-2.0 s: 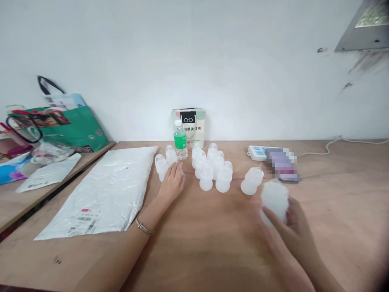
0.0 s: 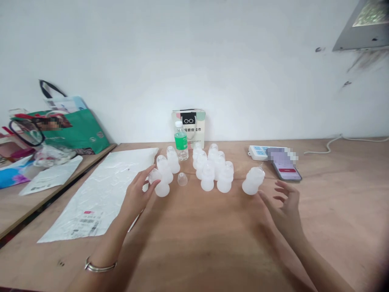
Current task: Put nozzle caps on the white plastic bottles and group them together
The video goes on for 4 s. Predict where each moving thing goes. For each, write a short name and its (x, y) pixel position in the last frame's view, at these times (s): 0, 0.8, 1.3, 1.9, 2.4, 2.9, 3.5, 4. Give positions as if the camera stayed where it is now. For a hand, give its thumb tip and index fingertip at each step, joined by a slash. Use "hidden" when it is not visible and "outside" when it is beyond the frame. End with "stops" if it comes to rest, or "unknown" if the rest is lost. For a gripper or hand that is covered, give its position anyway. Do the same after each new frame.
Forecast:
white plastic bottle: (253, 181) (251, 184) (244, 201) (229, 201) (223, 204) (216, 207) (205, 203) (208, 200)
clear plastic cap: (182, 179) (185, 175) (186, 173) (210, 185) (205, 189) (205, 193) (202, 197) (208, 192)
left hand: (158, 180)/(156, 165) (186, 182)/(191, 168) (187, 175)/(188, 164) (217, 195)/(213, 177) (214, 200)/(210, 182) (215, 215)/(204, 182) (205, 208)/(200, 184) (213, 209)/(210, 189)
right hand: (260, 192)/(277, 180) (244, 189)/(249, 182) (241, 209)/(243, 194) (228, 210)/(229, 194) (222, 212)/(222, 198) (216, 219)/(215, 204) (215, 217)/(213, 201) (217, 213)/(213, 202)

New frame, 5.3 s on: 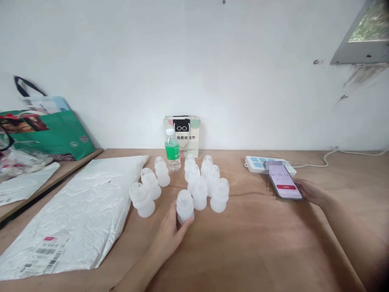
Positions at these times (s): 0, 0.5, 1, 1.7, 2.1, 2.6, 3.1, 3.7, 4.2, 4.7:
smartphone: (283, 181) (287, 213) (286, 213) (284, 213) stops
left hand: (189, 218)/(184, 200) (189, 217)/(183, 202) (187, 215)/(182, 204) stops
right hand: (290, 177)/(285, 179) (296, 210)/(295, 209) unknown

